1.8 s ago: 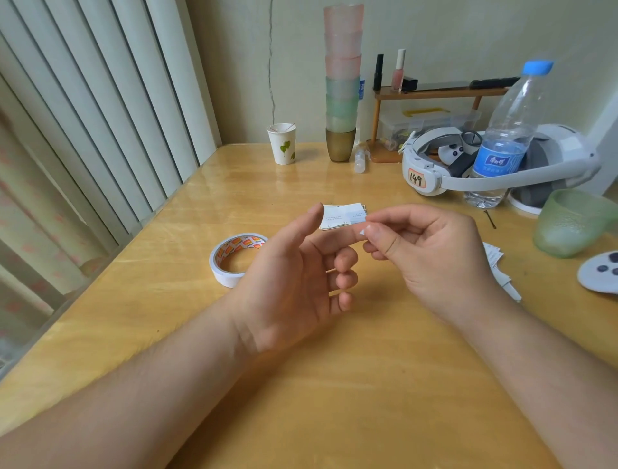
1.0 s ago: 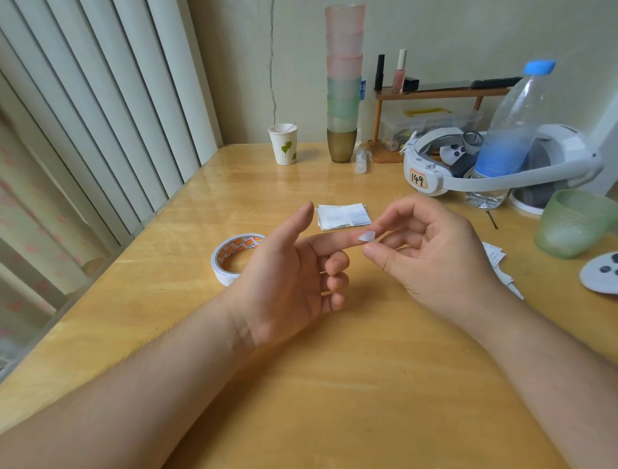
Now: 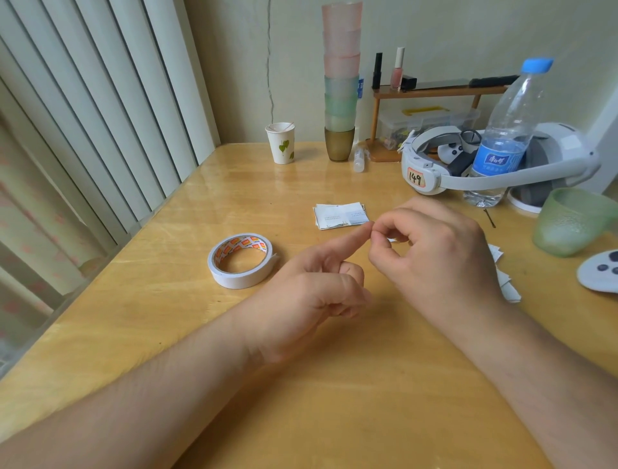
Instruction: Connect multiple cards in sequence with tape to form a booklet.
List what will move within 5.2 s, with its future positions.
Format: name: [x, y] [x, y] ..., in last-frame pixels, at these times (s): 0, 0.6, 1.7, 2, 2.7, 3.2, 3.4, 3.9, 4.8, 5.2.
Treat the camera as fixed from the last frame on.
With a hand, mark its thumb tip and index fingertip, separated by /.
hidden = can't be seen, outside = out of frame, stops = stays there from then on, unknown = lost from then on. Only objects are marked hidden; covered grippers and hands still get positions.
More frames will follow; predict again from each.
small white piece of tape backing: [373, 227] [376, 228] [374, 227] [374, 226] [370, 223] [373, 223] [376, 227] [400, 216] [406, 260] [406, 260]
left hand: [360, 305]/[397, 236] [351, 296]/[387, 237] [349, 300]/[387, 235] [348, 297]/[386, 235] [346, 293]/[379, 233] [346, 294]/[384, 234] [346, 292]/[383, 237] [337, 284]/[375, 238] [342, 292]/[380, 248] [344, 295]/[382, 250]
right hand: [383, 229]/[382, 235] [385, 231]/[384, 236] [379, 231]/[380, 236] [381, 233]/[380, 236] [376, 228]/[386, 231] [378, 224]/[377, 231] [378, 226]/[379, 236] [407, 218]/[406, 228] [421, 245]/[417, 229] [442, 277]/[452, 255]

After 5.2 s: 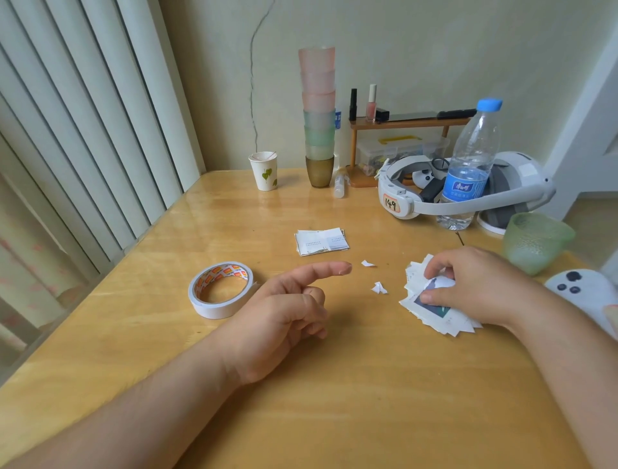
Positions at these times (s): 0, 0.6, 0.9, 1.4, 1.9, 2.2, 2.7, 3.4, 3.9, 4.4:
card with blue mountain picture: [435, 302] [441, 294] [444, 296] [425, 276] [360, 284] [361, 288] [357, 287] [359, 293] [368, 276] [368, 269]
left hand: [320, 324]/[355, 278] [322, 324]/[355, 279] [320, 325]/[355, 279] [329, 319]/[352, 267] [343, 299]/[318, 227] [331, 291]/[322, 231] [338, 311]/[349, 271] [338, 318]/[351, 288] [333, 308]/[356, 267] [330, 317]/[359, 255]
right hand: [417, 300]/[426, 278] [429, 282]/[437, 264] [433, 277]/[442, 276] [418, 253]/[425, 248] [364, 262]/[360, 260] [365, 276]/[353, 269] [371, 280]/[349, 274] [366, 279]/[345, 279] [377, 264]/[360, 261] [381, 253]/[360, 248]

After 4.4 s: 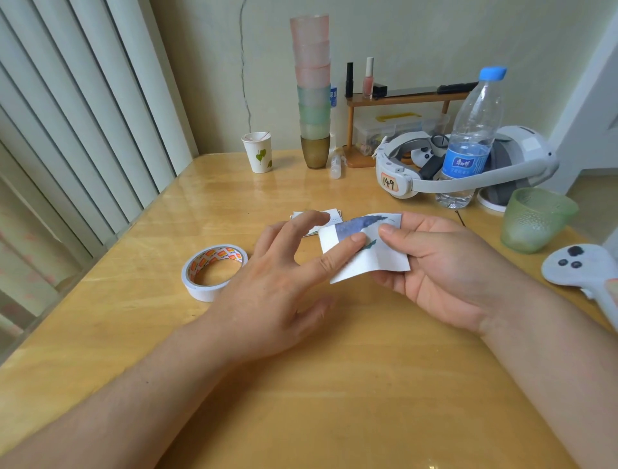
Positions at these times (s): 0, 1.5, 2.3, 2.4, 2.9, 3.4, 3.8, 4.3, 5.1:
card with blue mountain picture: [364, 247] [367, 249] [341, 250] [338, 249] [339, 251] [337, 250] [333, 247] [332, 247] [329, 230]
card with red and white picture and text on back: [431, 284] [431, 284] [431, 284] [431, 284] [446, 274] [449, 281] [411, 211] [394, 205] [324, 265]
left hand: [326, 296]/[355, 232] [320, 295]/[328, 202] [313, 253]/[333, 267] [311, 251]/[332, 265] [312, 254]/[332, 264] [310, 254]/[329, 263] [307, 252]/[324, 259] [307, 253]/[323, 257] [314, 260]/[335, 249]
right hand: [378, 230]/[356, 225] [377, 239]/[360, 234] [420, 227]/[415, 227] [429, 241]/[430, 235] [432, 285]/[446, 258] [440, 249]/[450, 259] [436, 196]/[439, 187] [415, 211]/[427, 184] [360, 268]/[354, 248]

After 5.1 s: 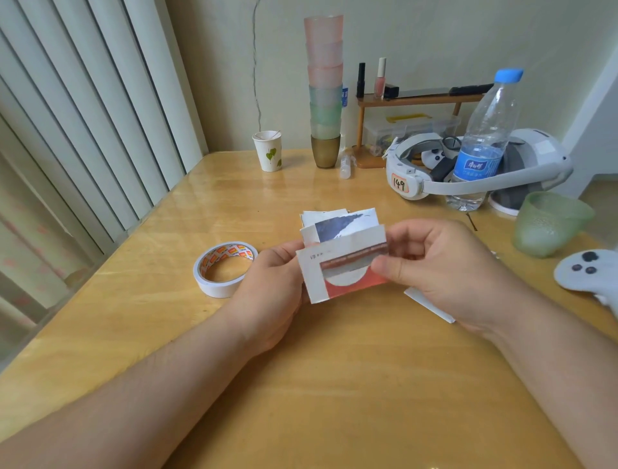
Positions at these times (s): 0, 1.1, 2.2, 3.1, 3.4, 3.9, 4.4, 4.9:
card with red and white picture and text on back: [345, 263] [358, 253] [357, 253] [358, 252] [360, 255] [361, 255] [361, 259] [348, 267]
left hand: [325, 259]/[346, 249] [316, 268]/[354, 261] [328, 258]/[353, 272] [324, 259]/[350, 267] [325, 260]/[351, 267] [327, 264]/[353, 270] [351, 262]/[361, 263] [342, 262]/[353, 259]
right hand: [372, 269]/[367, 248] [376, 248]/[379, 251] [373, 247]/[383, 248] [374, 241]/[386, 223] [364, 253]/[358, 245] [366, 254]/[361, 249] [364, 256]/[358, 247] [353, 270]/[341, 255]

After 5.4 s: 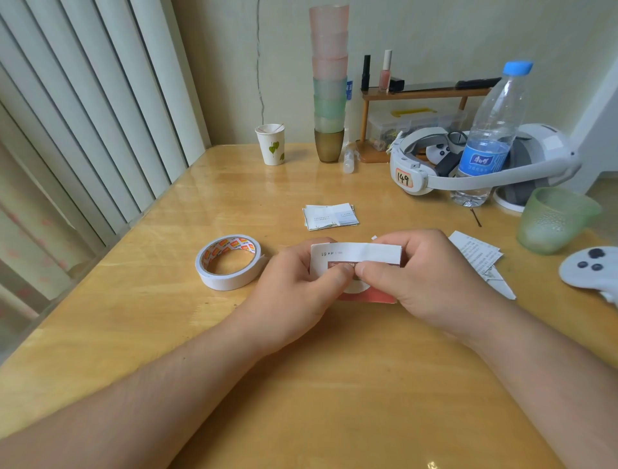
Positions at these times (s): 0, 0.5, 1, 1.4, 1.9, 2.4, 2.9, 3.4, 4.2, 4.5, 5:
card with red and white picture and text on back: [355, 272] [358, 277] [353, 261] [353, 257] [352, 248] [352, 250] [351, 253] [352, 268] [354, 260] [343, 248] [349, 198]
left hand: [347, 262]/[352, 271] [351, 263]/[353, 278] [342, 254]/[356, 254] [347, 255]/[359, 253] [349, 255]/[354, 249] [353, 258]/[360, 248] [345, 254]/[360, 254] [344, 262]/[366, 269] [350, 254]/[356, 274] [338, 246]/[334, 274] [321, 240]/[323, 246]
right hand: [359, 271]/[353, 276] [362, 269]/[359, 276] [360, 256]/[351, 256] [359, 254]/[350, 247] [361, 252]/[354, 243] [356, 256]/[348, 248] [357, 261]/[339, 252] [358, 269]/[335, 263] [361, 254]/[348, 262] [363, 247]/[361, 256] [371, 197]/[372, 199]

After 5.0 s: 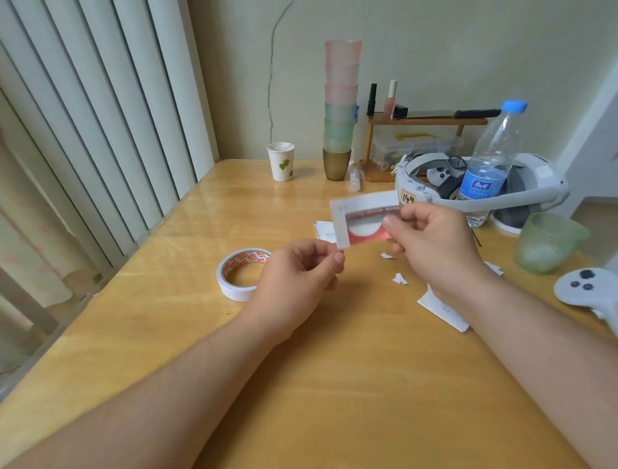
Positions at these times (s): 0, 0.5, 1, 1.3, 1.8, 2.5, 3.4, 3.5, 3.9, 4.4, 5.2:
white tape roll with orange core: [243, 274] [243, 274] [264, 268] [276, 265] [333, 270] [336, 271] [335, 277] [334, 277] [328, 276] [327, 277] [331, 271]
card with red and white picture and text on back: [367, 219] [339, 232] [339, 234] [347, 236] stops
left hand: [340, 256]/[341, 261] [360, 289]/[364, 293] [292, 272]/[295, 249] [295, 265]/[284, 249] [344, 287]/[337, 255] [344, 281]/[343, 258] [349, 280]/[355, 271] [349, 277]/[355, 268] [346, 271]/[349, 266] [348, 272]/[350, 271] [357, 274]/[351, 277]
right hand: [386, 217]/[388, 220] [358, 229]/[361, 223] [350, 242]/[336, 232] [351, 281]/[338, 280] [356, 280]/[345, 250] [364, 283]/[352, 264] [358, 288]/[358, 286] [357, 283]/[358, 285] [355, 274]/[361, 273] [360, 277]/[360, 280] [362, 268]/[363, 274]

